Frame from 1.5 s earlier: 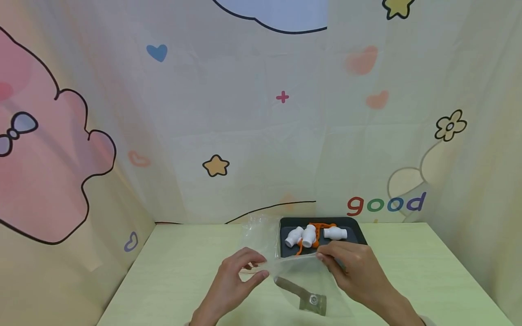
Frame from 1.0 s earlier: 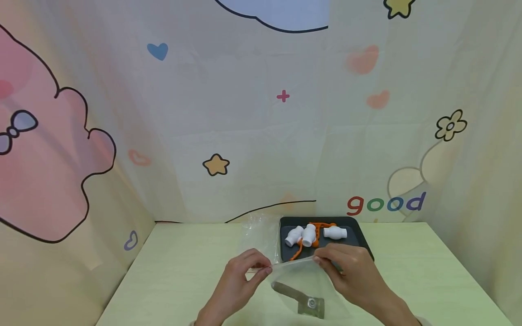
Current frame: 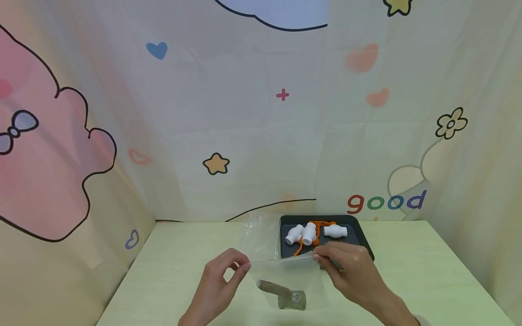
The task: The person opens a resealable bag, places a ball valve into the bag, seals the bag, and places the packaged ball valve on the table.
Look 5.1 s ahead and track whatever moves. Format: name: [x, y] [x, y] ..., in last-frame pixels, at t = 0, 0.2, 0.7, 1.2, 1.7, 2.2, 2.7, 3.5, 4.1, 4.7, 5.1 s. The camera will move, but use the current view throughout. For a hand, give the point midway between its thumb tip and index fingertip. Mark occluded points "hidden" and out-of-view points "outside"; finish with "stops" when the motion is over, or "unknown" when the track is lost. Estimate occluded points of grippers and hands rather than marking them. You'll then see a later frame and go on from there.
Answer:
clear resealable bag containing a metal ball valve: [287, 286] [282, 289] [263, 305] [247, 316] [250, 307] [258, 302] stops
left hand: [253, 259] [248, 261] [232, 276] [217, 297] [223, 286] [235, 278] [238, 276] [236, 267] [249, 256] [263, 250] [264, 251]
right hand: [311, 253] [308, 257] [292, 276] [280, 300] [279, 284] [283, 270] [285, 272] [284, 267] [286, 262] [296, 268] [299, 274]

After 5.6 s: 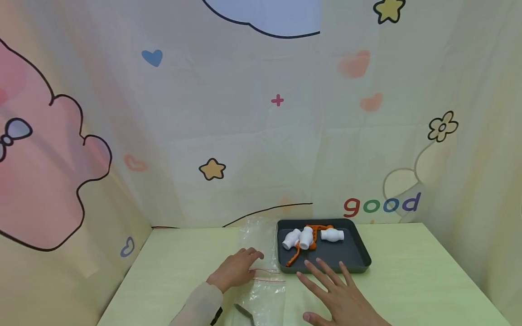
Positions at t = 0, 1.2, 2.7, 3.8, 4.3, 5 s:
clear resealable bag with red zip line: [259, 246] [258, 248] [274, 229] [288, 242] [283, 244] [288, 242]
left hand: [260, 259] [254, 249] [262, 227] [283, 236] [282, 242] [265, 243]
right hand: [298, 285] [300, 270] [289, 238] [291, 238] [300, 241] [313, 239]

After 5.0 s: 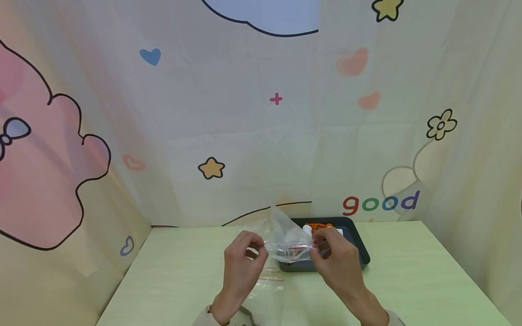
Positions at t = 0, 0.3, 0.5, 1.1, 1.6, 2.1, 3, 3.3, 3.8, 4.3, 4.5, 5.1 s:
clear resealable bag with red zip line: [286, 240] [287, 242] [283, 247] [276, 264] [266, 267] [264, 268] stops
white ball valve with orange handle: [304, 238] [304, 238] [304, 238] [304, 238] [304, 238] [304, 238] [304, 238] [305, 232] [307, 237] [311, 247] stops
left hand: [264, 242] [264, 243] [268, 244] [265, 247] [258, 248] stops
right hand: [311, 238] [309, 241] [305, 244] [298, 251] [305, 235] [298, 239] [289, 240] [289, 245] [288, 249] [288, 254] [288, 254] [286, 236]

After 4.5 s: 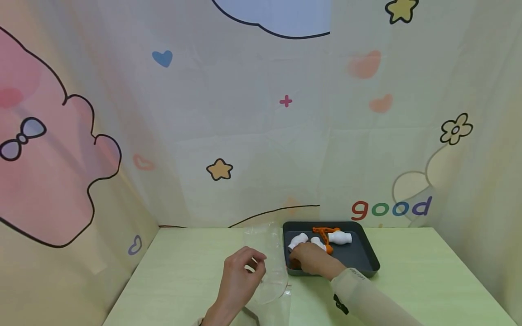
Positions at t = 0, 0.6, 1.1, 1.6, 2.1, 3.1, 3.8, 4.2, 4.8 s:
clear resealable bag with red zip line: [271, 274] [271, 274] [274, 273] [277, 271] [277, 269] [276, 267] [281, 265] stops
white ball valve with orange handle: [298, 241] [296, 239] [303, 238] [303, 238] [301, 238] [305, 223] [315, 225] [310, 237] [298, 255]
left hand: [265, 256] [266, 255] [270, 254] [272, 253] [273, 251] [271, 248] [275, 245] stops
right hand: [295, 258] [294, 239] [301, 234] [301, 235] [302, 233] [310, 219] [324, 226] [322, 241] [309, 259]

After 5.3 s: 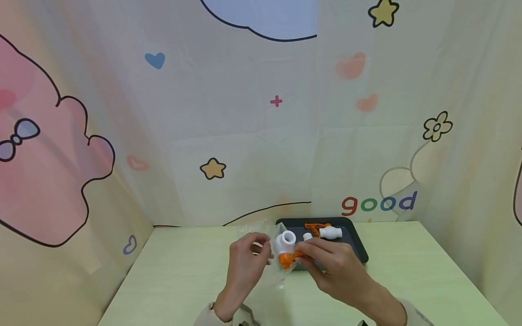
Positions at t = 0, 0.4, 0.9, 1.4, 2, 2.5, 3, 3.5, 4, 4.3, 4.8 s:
clear resealable bag with red zip line: [281, 256] [283, 256] [285, 257] [288, 260] [289, 266] [290, 273] [286, 271] [284, 267] [284, 263] stops
white ball valve with orange handle: [286, 246] [287, 247] [286, 251] [286, 257] [286, 268] [288, 285] [281, 283] [276, 280] [278, 278] [281, 278] [292, 277]
left hand: [271, 238] [274, 239] [278, 240] [280, 241] [283, 244] [282, 244] [278, 240] [272, 236] [272, 235] [273, 237] [266, 234]
right hand: [295, 250] [291, 248] [288, 249] [287, 252] [289, 255] [289, 260] [293, 253] [294, 270] [294, 261] [294, 250] [298, 239]

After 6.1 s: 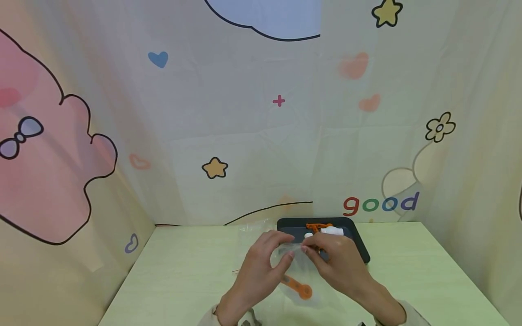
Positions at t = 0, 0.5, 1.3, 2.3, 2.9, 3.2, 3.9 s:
left hand: [294, 242] [296, 250] [295, 250] [291, 251] [288, 252] stops

